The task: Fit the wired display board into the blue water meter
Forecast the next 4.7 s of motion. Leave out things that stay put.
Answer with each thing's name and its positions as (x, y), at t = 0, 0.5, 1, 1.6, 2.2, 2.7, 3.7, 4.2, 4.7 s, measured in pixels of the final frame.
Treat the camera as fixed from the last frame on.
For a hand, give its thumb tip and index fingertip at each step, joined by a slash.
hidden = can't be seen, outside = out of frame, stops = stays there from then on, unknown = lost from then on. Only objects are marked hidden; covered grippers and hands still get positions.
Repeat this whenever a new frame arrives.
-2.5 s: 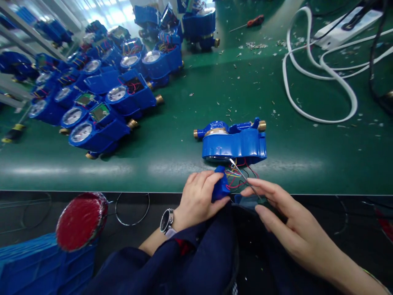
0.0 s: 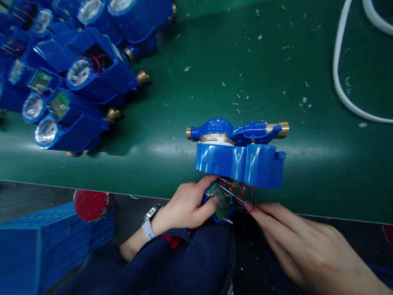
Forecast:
wired display board in blue holder: (219, 202) (218, 204) (219, 207) (221, 202) (221, 202) (220, 203) (221, 206) (219, 208) (218, 211)
left hand: (217, 198)/(221, 178) (214, 200)/(220, 179) (217, 201)/(222, 189) (215, 200)/(216, 198) (215, 199)/(215, 193) (214, 200)/(216, 194) (216, 201)/(223, 185) (214, 202)/(224, 186) (212, 205)/(224, 185)
right hand: (278, 224)/(247, 210) (284, 233)/(247, 213) (292, 240)/(250, 216) (269, 228)/(245, 209) (273, 221)/(241, 207) (264, 209)/(240, 204) (276, 227)/(244, 211) (264, 212)/(246, 215) unknown

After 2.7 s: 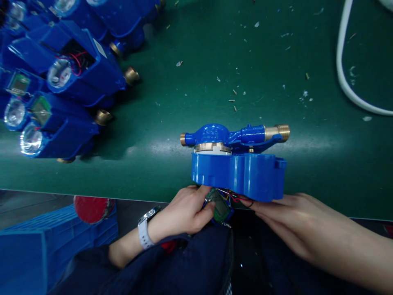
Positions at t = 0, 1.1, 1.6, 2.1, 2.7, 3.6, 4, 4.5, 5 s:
wired display board in blue holder: (219, 206) (220, 209) (218, 212) (217, 215) (220, 213) (221, 209) (221, 209) (221, 210) (218, 217)
green-handled screwdriver: (249, 203) (248, 211) (250, 207) (251, 210) (253, 214) (251, 210) stops
left hand: (213, 204)/(214, 196) (215, 205)/(221, 187) (213, 206)/(222, 189) (210, 210)/(222, 187) (214, 209)/(224, 186) (216, 205)/(217, 195) (215, 204)/(217, 196) (217, 205)/(220, 191) (211, 212)/(225, 191)
right hand: (264, 213)/(239, 208) (277, 232)/(243, 215) (264, 216)/(245, 220) unknown

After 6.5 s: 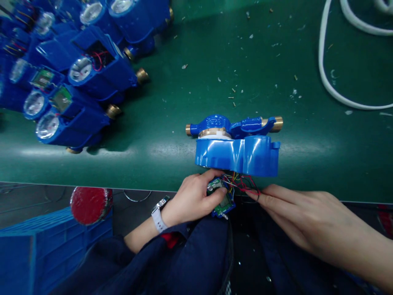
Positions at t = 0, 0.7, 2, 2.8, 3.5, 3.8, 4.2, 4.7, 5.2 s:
green-handled screwdriver: (251, 192) (250, 197) (244, 200) (245, 198) (250, 187) (250, 186) (251, 200) (245, 207) (244, 205)
left hand: (224, 188)/(227, 176) (222, 186)/(227, 175) (221, 183)/(220, 175) (220, 182)/(219, 175) (220, 183)/(221, 174) stops
right hand: (275, 204)/(249, 196) (281, 223)/(246, 198) (272, 228)/(240, 198) (265, 219)/(237, 194) (264, 197)/(241, 189) (266, 198)/(244, 191) (259, 213)/(239, 197) (252, 215)/(231, 197) (247, 211)/(229, 191)

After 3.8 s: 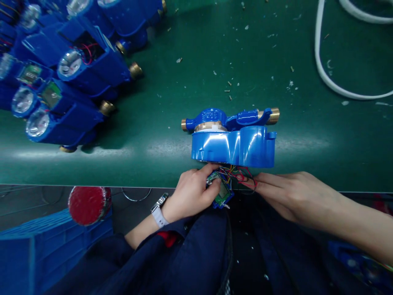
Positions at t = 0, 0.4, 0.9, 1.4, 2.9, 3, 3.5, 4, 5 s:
wired display board in blue holder: (220, 190) (222, 190) (221, 191) (224, 192) (218, 193) (218, 194) (219, 199) (226, 205) (219, 199)
green-handled screwdriver: (247, 179) (249, 193) (242, 200) (241, 199) hidden hidden (253, 197) (262, 200) (244, 206)
left hand: (218, 179)/(221, 168) (218, 179)/(222, 166) (218, 181)/(221, 168) (218, 181)/(219, 167) (215, 181)/(222, 171) (215, 181)/(222, 171) (217, 186)/(228, 175) (227, 195)/(240, 177) (219, 190)/(225, 175)
right hand: (263, 191)/(242, 184) (256, 205)/(237, 190) (249, 207)/(229, 190) (244, 204)/(226, 185) unknown

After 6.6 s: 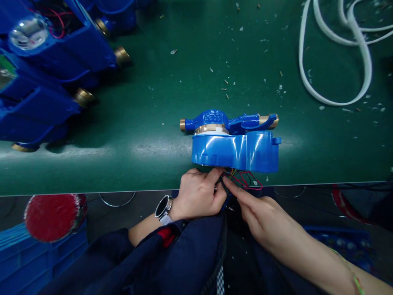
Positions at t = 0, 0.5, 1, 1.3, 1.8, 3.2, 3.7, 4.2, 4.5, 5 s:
green-handled screwdriver: (239, 201) (238, 202) (261, 212) (257, 203) (254, 201) (250, 201) (254, 200) stops
right hand: (237, 202)/(222, 181) (232, 196)/(222, 183) (275, 230)/(259, 209) (269, 222)/(253, 204) (271, 218)/(252, 201) (258, 206)/(240, 198) (271, 217)/(253, 200) (265, 213)/(245, 199) (267, 214)/(248, 200) (279, 216)/(250, 198)

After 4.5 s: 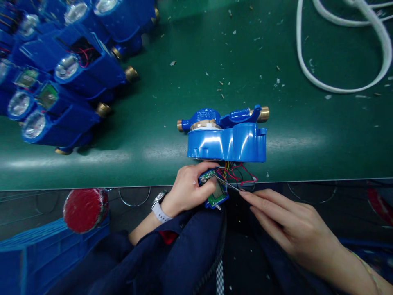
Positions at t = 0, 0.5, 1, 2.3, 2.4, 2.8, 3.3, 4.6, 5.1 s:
right hand: (260, 207)/(240, 193) (270, 208)/(242, 191) (265, 209)/(242, 193) (261, 217)/(236, 196) (264, 217)/(237, 196) (262, 217)/(237, 194) (264, 215)/(238, 194) (259, 217)/(235, 190) (263, 213)/(233, 187)

